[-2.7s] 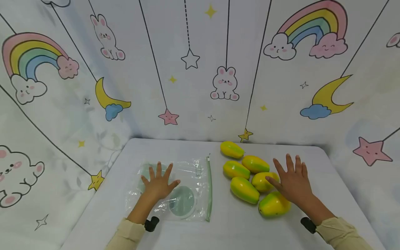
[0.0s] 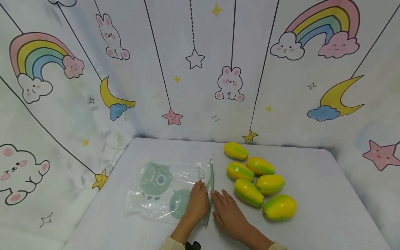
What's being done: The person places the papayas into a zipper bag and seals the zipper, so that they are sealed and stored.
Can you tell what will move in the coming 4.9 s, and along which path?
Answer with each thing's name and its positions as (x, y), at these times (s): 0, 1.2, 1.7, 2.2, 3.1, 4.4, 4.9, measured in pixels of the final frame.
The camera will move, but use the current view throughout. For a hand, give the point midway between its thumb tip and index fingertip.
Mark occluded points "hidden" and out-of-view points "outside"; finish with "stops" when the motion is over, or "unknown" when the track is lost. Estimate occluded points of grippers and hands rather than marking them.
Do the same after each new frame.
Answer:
clear zipper bag with green print: (170, 192) (174, 186) (173, 186) (174, 188) (173, 190) (180, 189) (179, 189)
left hand: (206, 188) (195, 179) (194, 188) (198, 191) (195, 185) (202, 213) (200, 212)
right hand: (214, 204) (210, 217) (209, 216) (197, 219) (196, 219) (200, 214) (202, 213)

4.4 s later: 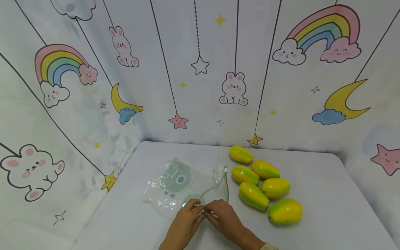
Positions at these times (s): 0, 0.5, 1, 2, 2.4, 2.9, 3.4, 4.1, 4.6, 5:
yellow-green papaya: (254, 196) (254, 196) (252, 196) (250, 197) (249, 195) (244, 207) (247, 209) (229, 204) (221, 194) (217, 193)
left hand: (207, 214) (205, 213) (203, 202) (202, 199) (202, 200) (203, 199) (205, 199) (209, 200) stops
right hand: (204, 215) (207, 215) (247, 197) (248, 200) (246, 196) (244, 208) (242, 210) (226, 194) (222, 183) (220, 183)

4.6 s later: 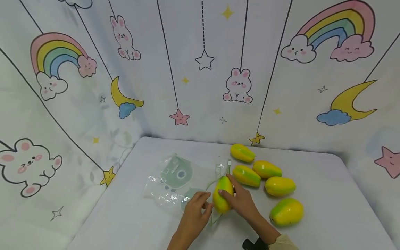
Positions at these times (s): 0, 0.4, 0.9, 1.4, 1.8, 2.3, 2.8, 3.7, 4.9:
clear zipper bag with green print: (186, 187) (186, 187) (191, 189) (193, 190) (194, 190) (193, 191) stops
yellow-green papaya: (223, 194) (218, 193) (213, 188) (207, 183) (202, 180) (195, 180) stops
left hand: (213, 200) (212, 201) (218, 204) (220, 205) (220, 207) (222, 207) (222, 205) (218, 205) (217, 207)
right hand: (224, 182) (222, 183) (216, 182) unknown

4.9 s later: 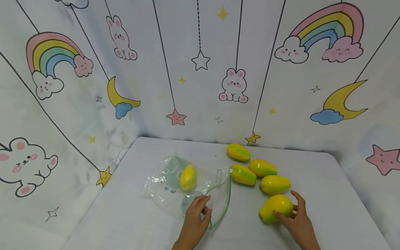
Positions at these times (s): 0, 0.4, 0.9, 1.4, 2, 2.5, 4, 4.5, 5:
yellow-green papaya: (276, 209) (279, 219) (276, 223) (271, 211) (250, 193) (233, 188) (206, 182) (197, 181) (195, 181)
left hand: (213, 205) (213, 206) (212, 205) (215, 197) (218, 191) (220, 192) (225, 195) stops
right hand: (283, 202) (285, 222) (272, 222) (270, 200) (253, 185) (237, 180) (222, 179) (213, 184) (222, 181)

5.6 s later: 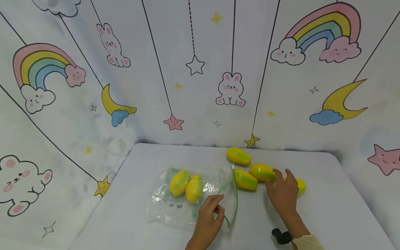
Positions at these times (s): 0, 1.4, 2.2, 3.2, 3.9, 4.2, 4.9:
yellow-green papaya: (291, 187) (298, 192) (278, 186) (232, 193) (220, 193) (215, 190) (212, 192)
right hand: (274, 178) (301, 186) (282, 182) (238, 186) (228, 188) (226, 190) (254, 181)

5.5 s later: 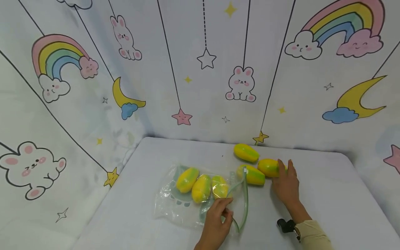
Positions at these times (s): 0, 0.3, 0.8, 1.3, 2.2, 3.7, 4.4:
yellow-green papaya: (272, 168) (272, 168) (279, 169) (278, 168) (276, 164) (283, 175) (275, 178)
right hand: (278, 171) (281, 174) (285, 169) (279, 167) (276, 164) (286, 174) (272, 179)

